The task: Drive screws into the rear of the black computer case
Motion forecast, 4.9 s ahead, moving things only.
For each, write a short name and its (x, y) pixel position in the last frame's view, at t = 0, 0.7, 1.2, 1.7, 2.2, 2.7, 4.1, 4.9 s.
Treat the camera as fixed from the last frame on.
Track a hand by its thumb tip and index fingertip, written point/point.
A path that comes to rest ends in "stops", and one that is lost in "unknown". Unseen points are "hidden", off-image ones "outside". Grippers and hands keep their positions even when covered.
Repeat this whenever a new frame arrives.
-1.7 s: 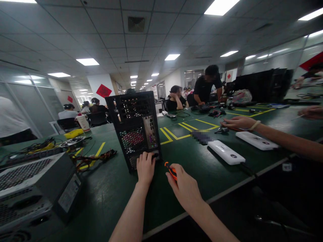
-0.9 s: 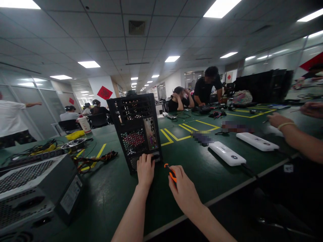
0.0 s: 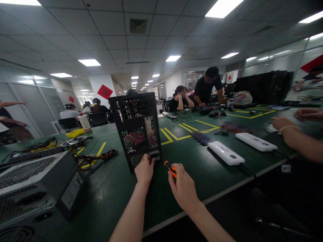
left hand: (153, 159)/(150, 160) (156, 160)/(158, 159) (157, 160)/(158, 159) (163, 161)/(158, 159) stops
right hand: (171, 173)/(171, 166) (171, 174)/(172, 168) (170, 174)/(169, 171) (169, 177)/(165, 172) (171, 175)/(170, 170) (168, 175)/(169, 168) (171, 174)/(171, 172) (170, 175)/(168, 169)

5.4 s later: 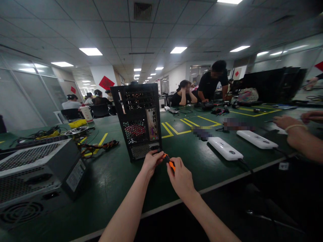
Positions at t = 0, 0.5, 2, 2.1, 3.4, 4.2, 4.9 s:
right hand: (170, 164)/(170, 162) (170, 165)/(170, 161) (168, 168)/(164, 165) (167, 168)/(163, 164) (168, 166)/(166, 158) stops

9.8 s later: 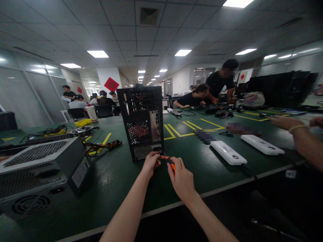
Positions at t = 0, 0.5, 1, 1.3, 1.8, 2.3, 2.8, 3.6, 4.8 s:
left hand: (160, 155)/(160, 152) (164, 154)/(167, 156) (159, 154)/(160, 151) stops

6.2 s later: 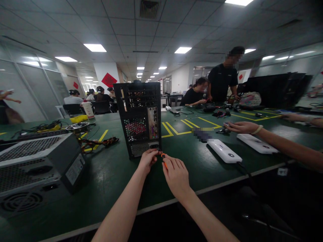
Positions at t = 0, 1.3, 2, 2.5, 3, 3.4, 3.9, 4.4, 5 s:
right hand: (165, 164)/(162, 160) (165, 161)/(165, 159) (170, 159)/(167, 157) (166, 161)/(170, 161) (166, 159)/(165, 151) (165, 159)/(167, 159) (164, 166)/(161, 167) (164, 163)/(165, 163) (162, 164)/(167, 162)

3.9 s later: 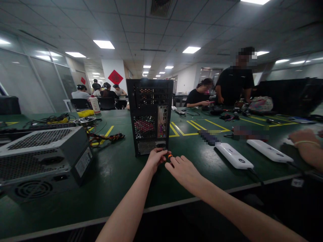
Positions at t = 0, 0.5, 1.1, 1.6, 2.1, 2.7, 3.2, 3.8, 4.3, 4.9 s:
orange and black screwdriver: (170, 156) (172, 159) (172, 160) (173, 159) (176, 160) (176, 160) (176, 158) (174, 158) (174, 157) (175, 155)
right hand: (173, 167)/(170, 167) (173, 163)/(174, 163) (171, 164)/(175, 162) (175, 165)/(175, 161) (178, 165)/(176, 164) (178, 163)/(178, 163) (179, 162)/(178, 161) (177, 162)/(177, 160) (177, 162)/(177, 159) (176, 159)/(175, 156)

